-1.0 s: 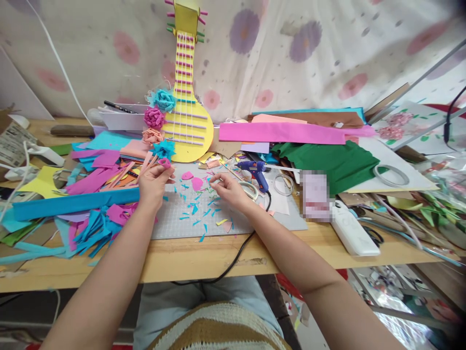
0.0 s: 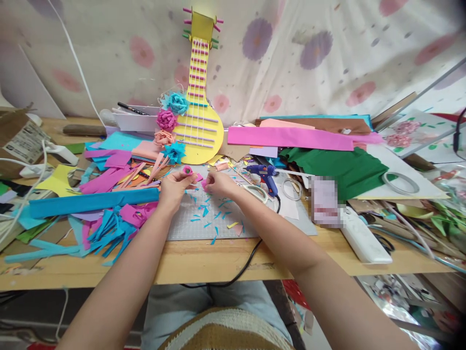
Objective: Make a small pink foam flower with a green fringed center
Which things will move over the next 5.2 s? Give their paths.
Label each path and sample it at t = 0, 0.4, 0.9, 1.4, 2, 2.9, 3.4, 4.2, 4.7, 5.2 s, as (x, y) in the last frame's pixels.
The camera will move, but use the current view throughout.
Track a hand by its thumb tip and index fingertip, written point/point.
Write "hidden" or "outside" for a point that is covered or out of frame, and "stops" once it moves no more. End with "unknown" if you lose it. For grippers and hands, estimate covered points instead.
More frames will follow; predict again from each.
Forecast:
small pink foam flower bud: (187, 170) (199, 178) (207, 185) hidden hidden hidden hidden hidden hidden hidden
pink foam petal: (205, 184) (218, 175) (215, 185) (220, 182) (217, 196) (204, 182) (206, 182) (209, 183) (209, 183) (202, 178)
blue hot glue gun: (265, 174) (265, 174) (265, 174) (265, 174) (265, 174) (270, 163) (240, 182) (238, 183) (237, 185) (258, 172)
left hand: (199, 175)/(194, 175) (211, 183)/(208, 180) (219, 195)/(214, 191) (213, 184)/(207, 184) (221, 196)/(213, 194) (208, 181)/(202, 181) (207, 181)/(203, 182) (209, 182)/(206, 183) (209, 182)/(206, 182) (204, 177)/(200, 179)
right hand: (208, 187)/(209, 185) (219, 177)/(223, 172) (218, 187)/(219, 180) (221, 186)/(224, 177) (218, 196)/(218, 185) (261, 168)/(261, 172) (234, 190)/(234, 188) (231, 190)/(233, 189) (231, 192)/(231, 192) (250, 178)/(251, 178)

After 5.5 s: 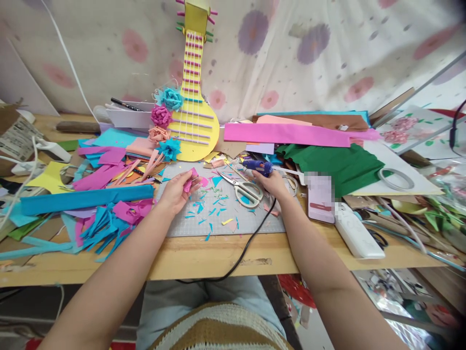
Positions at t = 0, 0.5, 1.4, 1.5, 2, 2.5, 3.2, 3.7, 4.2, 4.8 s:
small pink foam flower bud: (187, 188) (188, 186) (211, 182) (215, 180) (217, 180) (217, 183) (213, 197) (214, 195) stops
pink foam petal: (194, 173) (191, 173) (200, 180) (202, 180) (203, 181) (205, 180) (208, 181) (215, 189) (215, 189) hidden
left hand: (193, 172)/(193, 173) (190, 174)/(192, 172) (200, 177)/(199, 178) (203, 178)/(199, 179) (205, 179)/(202, 181) (207, 179)/(204, 180) (209, 186)/(209, 180) (211, 193)/(214, 187) (211, 194)/(215, 189) (210, 193)/(217, 190)
right hand: (253, 171)/(256, 174) (256, 191)/(264, 192) (214, 188)/(215, 184) (218, 187)/(220, 182) (222, 184)/(220, 182) (222, 184)/(221, 183) (219, 195)/(222, 185) (220, 193)/(225, 179) stops

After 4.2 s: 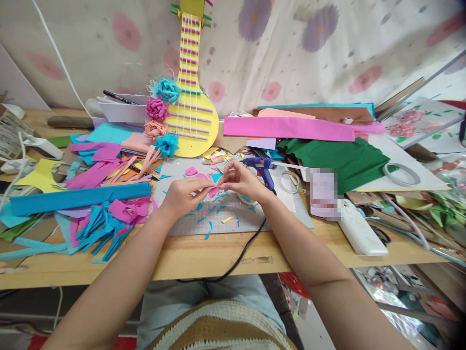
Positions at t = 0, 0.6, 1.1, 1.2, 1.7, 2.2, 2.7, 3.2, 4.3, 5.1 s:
small pink foam flower bud: (214, 192) (214, 191) (213, 192) (213, 192) (213, 180) (211, 179) (209, 177) (201, 176) (197, 173) (206, 185)
left hand: (210, 192)/(215, 186) (209, 191)/(217, 188) (202, 194)/(217, 188) (200, 196)/(218, 186) (212, 187)/(214, 179) (218, 187)/(217, 185) (217, 186)/(213, 183) (207, 179)/(206, 179) (205, 178)/(203, 174) (215, 185)/(211, 182)
right hand: (220, 187)/(226, 175) (220, 187)/(226, 174) (220, 187)/(226, 175) (220, 187)/(226, 175) (220, 183)/(223, 178) (219, 184)/(221, 179) (216, 183)/(221, 179) (211, 183)/(206, 173) (207, 191)/(200, 174) (212, 179)/(211, 185)

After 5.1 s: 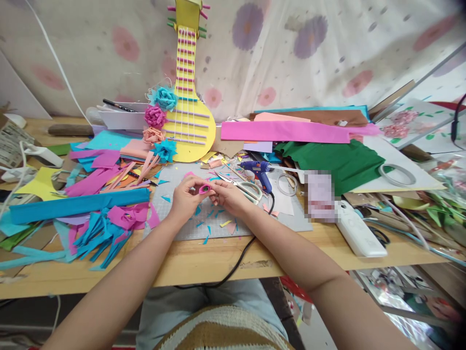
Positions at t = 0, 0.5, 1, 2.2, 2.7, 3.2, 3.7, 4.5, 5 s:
blue hot glue gun: (258, 170) (258, 170) (258, 170) (258, 170) (258, 170) (258, 170) (256, 167) (231, 180) (231, 181)
left hand: (213, 189)/(209, 186) (214, 191)/(211, 183) (211, 188)/(208, 183) (209, 200)/(209, 196) (195, 177)/(194, 179) (201, 185)/(195, 181) (198, 177)/(195, 177) (201, 179)/(201, 181) (201, 178)/(201, 181)
right hand: (209, 184)/(209, 190) (208, 185)/(209, 189) (207, 187)/(210, 189) (216, 186)/(217, 188) (229, 187)/(232, 192) (262, 184)/(272, 185) (251, 172)/(255, 174) (226, 188)/(226, 182) (225, 188)/(226, 186)

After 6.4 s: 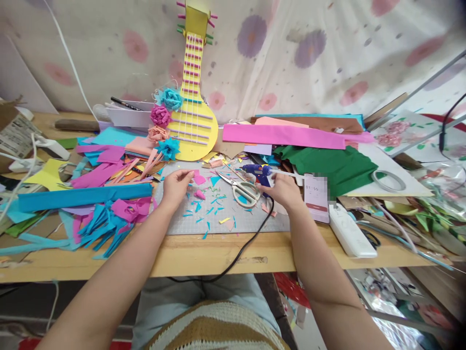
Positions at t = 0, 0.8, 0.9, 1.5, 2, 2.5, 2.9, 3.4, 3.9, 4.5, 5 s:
small pink foam flower bud: (200, 195) (202, 191) (208, 189) (214, 193) (215, 195) (217, 192) (217, 191) (217, 191) (217, 189) (218, 182) (215, 182)
pink foam petal: (196, 174) (193, 174) (194, 174) (207, 180) (213, 186) (216, 188) hidden hidden hidden hidden hidden
left hand: (196, 172)/(195, 173) (191, 171)/(192, 171) (193, 172)/(194, 172) (205, 181)/(206, 178) (210, 186)/(212, 184) (212, 189)/(214, 186) (212, 189)/(216, 187) (213, 189)/(217, 187) (208, 181)/(217, 182) (218, 186)/(215, 183) (213, 186)/(214, 185)
right hand: (258, 185)/(270, 182) (206, 195)/(207, 194) (210, 193)/(210, 191) (219, 188)/(219, 187) (218, 189)/(220, 189) (219, 185)/(223, 186) (219, 185)/(223, 186) (218, 185)/(222, 186) (218, 183)/(217, 184) (215, 183)/(216, 183) (213, 180)/(217, 184)

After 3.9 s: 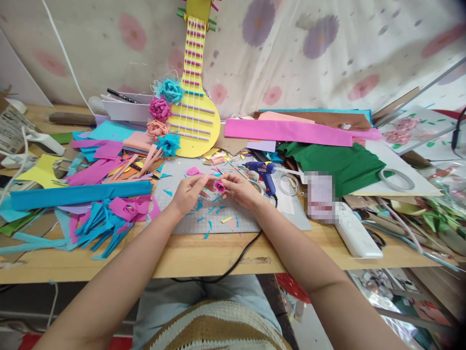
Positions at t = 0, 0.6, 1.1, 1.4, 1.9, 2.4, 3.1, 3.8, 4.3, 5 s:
small pink foam flower bud: (219, 187) (221, 180) (217, 180) (216, 177) (212, 179) (209, 182) (206, 182) (212, 184) (206, 193) (207, 194)
left hand: (210, 179)/(219, 180) (220, 184)/(217, 181) (215, 184)/(216, 183) (216, 184)/(215, 181) (216, 183)/(212, 178) (216, 186)/(214, 180) (214, 186)/(212, 180) (183, 164)/(181, 162) (199, 176)/(198, 173) (199, 179)/(196, 176)
right hand: (221, 181)/(219, 182) (217, 181)/(218, 181) (215, 177)/(219, 181) (216, 175)/(218, 181) (217, 177)/(216, 181) (213, 181)/(215, 184) (215, 182)/(214, 181) (216, 182)/(219, 183) (212, 189)/(213, 189) (221, 189)/(219, 187)

